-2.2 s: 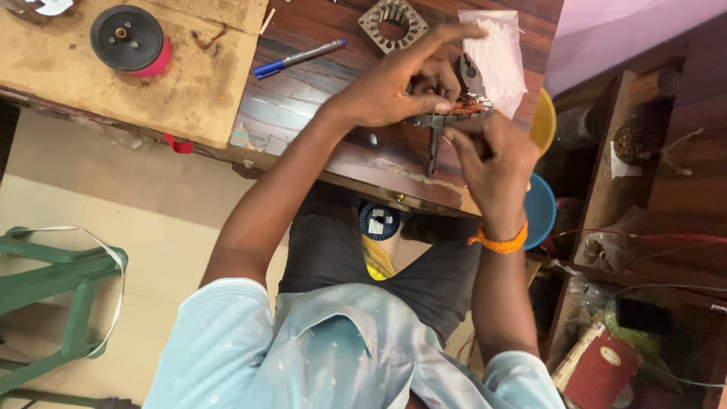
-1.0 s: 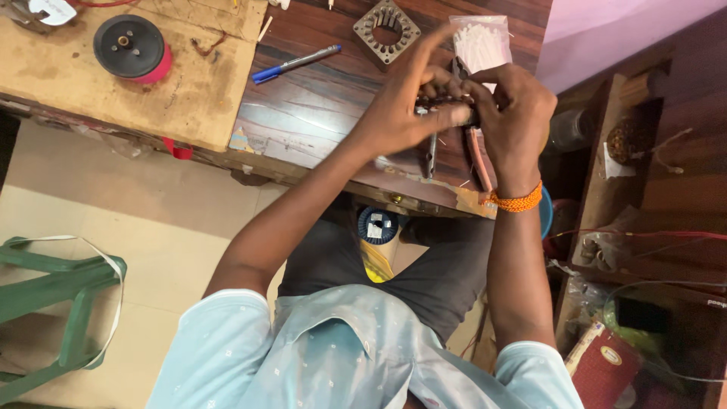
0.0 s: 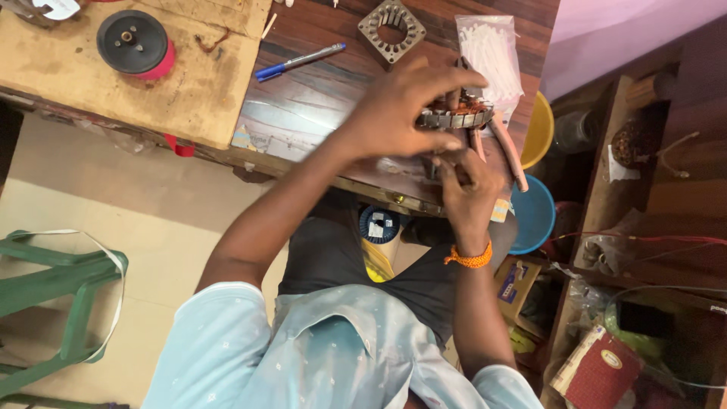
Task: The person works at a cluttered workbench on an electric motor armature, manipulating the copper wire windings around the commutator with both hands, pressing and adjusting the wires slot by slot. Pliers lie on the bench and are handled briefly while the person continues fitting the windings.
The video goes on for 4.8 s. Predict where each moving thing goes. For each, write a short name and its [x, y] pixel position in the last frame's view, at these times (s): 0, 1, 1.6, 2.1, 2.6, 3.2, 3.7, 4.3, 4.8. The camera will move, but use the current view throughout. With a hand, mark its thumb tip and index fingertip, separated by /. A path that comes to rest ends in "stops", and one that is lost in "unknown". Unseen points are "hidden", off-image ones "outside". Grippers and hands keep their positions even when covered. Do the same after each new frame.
left hand: [452, 140]/[473, 81] [476, 104]/[466, 10] [456, 130]/[480, 64] [448, 142]/[458, 112] [465, 114]/[463, 17] [450, 117]/[474, 70] [444, 130]/[455, 95] [451, 140]/[456, 108] [455, 120]/[451, 60]
right hand: [441, 158]/[449, 158] [478, 83]/[494, 85] [444, 154]/[453, 157] [489, 135]/[493, 130] [472, 83]/[498, 93] [440, 150]/[449, 154] [451, 160]/[457, 164] [485, 150]/[486, 144] [472, 92]/[488, 90]

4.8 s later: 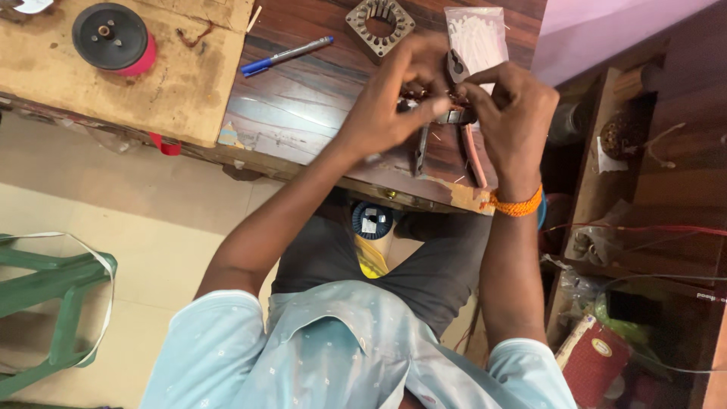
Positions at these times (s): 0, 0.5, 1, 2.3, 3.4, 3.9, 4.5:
left hand: [447, 112]/[443, 49] [437, 102]/[459, 52] [441, 133]/[453, 97] [440, 108]/[453, 81] [443, 130]/[450, 102] [458, 107]/[450, 24] [440, 105]/[458, 22]
right hand: [464, 83]/[480, 81] [436, 128]/[452, 131] [481, 147]/[485, 147] [436, 135]/[443, 139] [481, 118]/[488, 116] [473, 85]/[494, 90] [441, 127]/[453, 125]

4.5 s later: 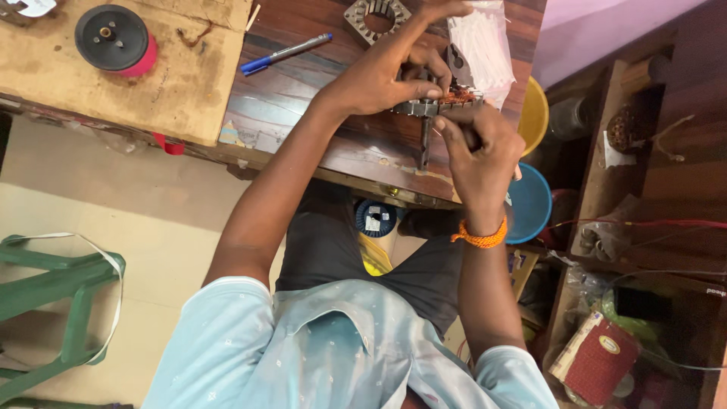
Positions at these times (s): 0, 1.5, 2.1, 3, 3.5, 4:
left hand: [439, 98]/[455, 12] [446, 114]/[453, 53] [433, 94]/[443, 7] [441, 125]/[444, 95] [461, 73]/outside [441, 99]/[459, 11]
right hand: [439, 119]/[452, 118] [465, 86]/[474, 78] [446, 111]/[458, 109] [473, 102]/[479, 100] [469, 68]/[491, 70] [436, 116]/[449, 116]

